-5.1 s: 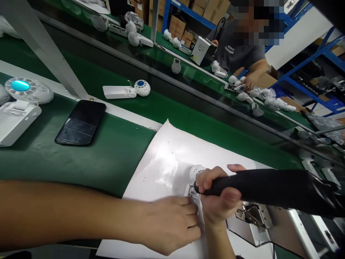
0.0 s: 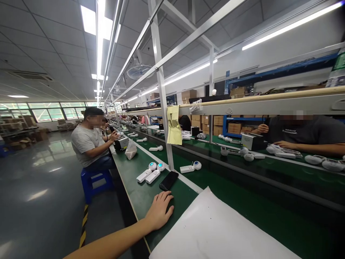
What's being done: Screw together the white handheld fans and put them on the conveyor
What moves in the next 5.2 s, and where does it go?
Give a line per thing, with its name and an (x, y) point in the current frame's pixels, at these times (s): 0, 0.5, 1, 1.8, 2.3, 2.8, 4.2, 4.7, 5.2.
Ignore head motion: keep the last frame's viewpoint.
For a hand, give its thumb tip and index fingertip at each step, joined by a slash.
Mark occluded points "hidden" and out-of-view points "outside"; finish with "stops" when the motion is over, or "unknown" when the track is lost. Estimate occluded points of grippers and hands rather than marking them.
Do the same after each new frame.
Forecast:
black electric screwdriver: hidden hidden outside outside outside hidden (235, 221) outside outside
white handheld fan: hidden hidden outside outside (299, 221) outside outside outside outside
left hand: (171, 207)/(174, 199) (175, 209)/(174, 199) (174, 208)/(174, 197) (192, 227)/(203, 228) (274, 225)/(277, 221) outside outside outside outside

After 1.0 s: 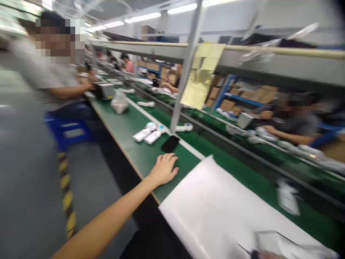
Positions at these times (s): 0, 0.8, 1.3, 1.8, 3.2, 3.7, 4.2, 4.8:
black electric screwdriver: (258, 255) (271, 253) outside hidden (266, 192) outside outside (273, 205)
white handheld fan: (287, 196) (287, 196) (256, 180) (231, 250) (224, 233) (227, 239) (227, 236) (228, 232)
left hand: (177, 169)/(177, 160) (199, 186)/(210, 188) (263, 187)/(264, 185) (218, 249)/(214, 243) (214, 249)/(215, 243) (216, 248)/(213, 239) (215, 245)/(211, 238) (215, 248)/(212, 240)
right hand: (265, 238)/(266, 220) outside/(283, 257) outside unknown

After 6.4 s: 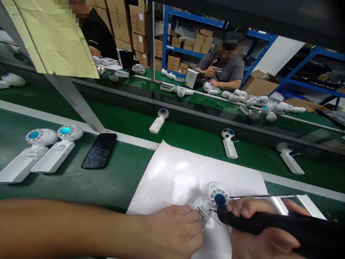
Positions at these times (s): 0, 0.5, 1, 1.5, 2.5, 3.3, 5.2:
black electric screwdriver: (278, 229) outside outside outside (232, 204) (255, 232) hidden
white handheld fan: (208, 204) (188, 135) (100, 110) stops
white soccer-pattern handheld fan: (229, 143) (229, 143) (215, 135) (196, 170) (191, 200) (194, 206) hidden
left hand: (197, 251)/(191, 239) (180, 151)/(181, 146) (219, 152)/(220, 145) (210, 197)/(202, 197) outside outside unknown

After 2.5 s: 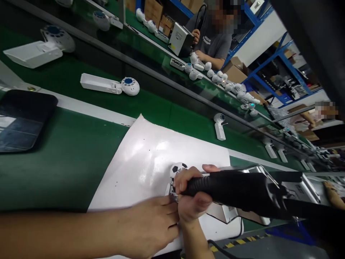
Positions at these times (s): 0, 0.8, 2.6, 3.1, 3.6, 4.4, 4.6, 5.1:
black electric screwdriver: (234, 189) (250, 212) hidden (307, 238) (244, 203) (230, 185) (237, 193) (255, 216)
white handheld fan: (219, 126) (219, 126) (219, 126) (182, 103) (175, 181) (172, 178) (175, 183) (173, 183)
right hand: (212, 204)/(207, 171) (299, 249)/(260, 188) unknown

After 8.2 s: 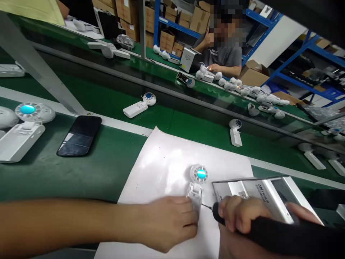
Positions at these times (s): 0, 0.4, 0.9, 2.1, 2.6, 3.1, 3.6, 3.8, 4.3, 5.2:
black electric screwdriver: (278, 232) (249, 195) (241, 191) (260, 201) (281, 239) (302, 242) (326, 245) (296, 251) (257, 207) (308, 239)
white handheld fan: (196, 187) (192, 192) (192, 190) (192, 194) (188, 187) (209, 126) (196, 123) stops
white handheld fan: (235, 132) (235, 132) (235, 132) (235, 132) (235, 132) (235, 132) (169, 114) (173, 133) (193, 190) (193, 192)
left hand: (186, 238)/(187, 233) (192, 249)/(186, 240) (186, 248)/(185, 243) (189, 248)/(186, 241) (193, 232)/(185, 219) (205, 139)/(208, 131) (173, 128)/(173, 128) (183, 163)/(182, 162) (192, 246)/(187, 238) (189, 246)/(185, 240)
right hand: outside/(256, 213) (247, 211)/(231, 176) (220, 198)/(222, 176) (248, 205)/(239, 184) outside/(266, 202) unknown

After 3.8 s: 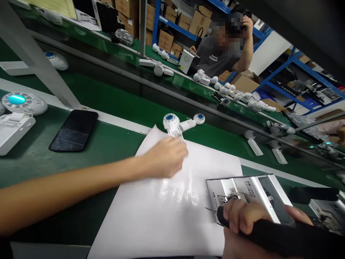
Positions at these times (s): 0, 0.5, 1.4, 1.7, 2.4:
black electric screwdriver: (278, 234) (248, 197) (287, 223) (284, 223) (247, 185)
white handheld fan: (175, 131) (188, 187) stops
left hand: (181, 161)/(179, 160) (187, 239)/(182, 232) (184, 239)/(180, 234) stops
right hand: outside/(278, 213) (249, 217)/(231, 175) (323, 255)/(305, 204) (332, 251)/(294, 199) (235, 186)/(228, 173)

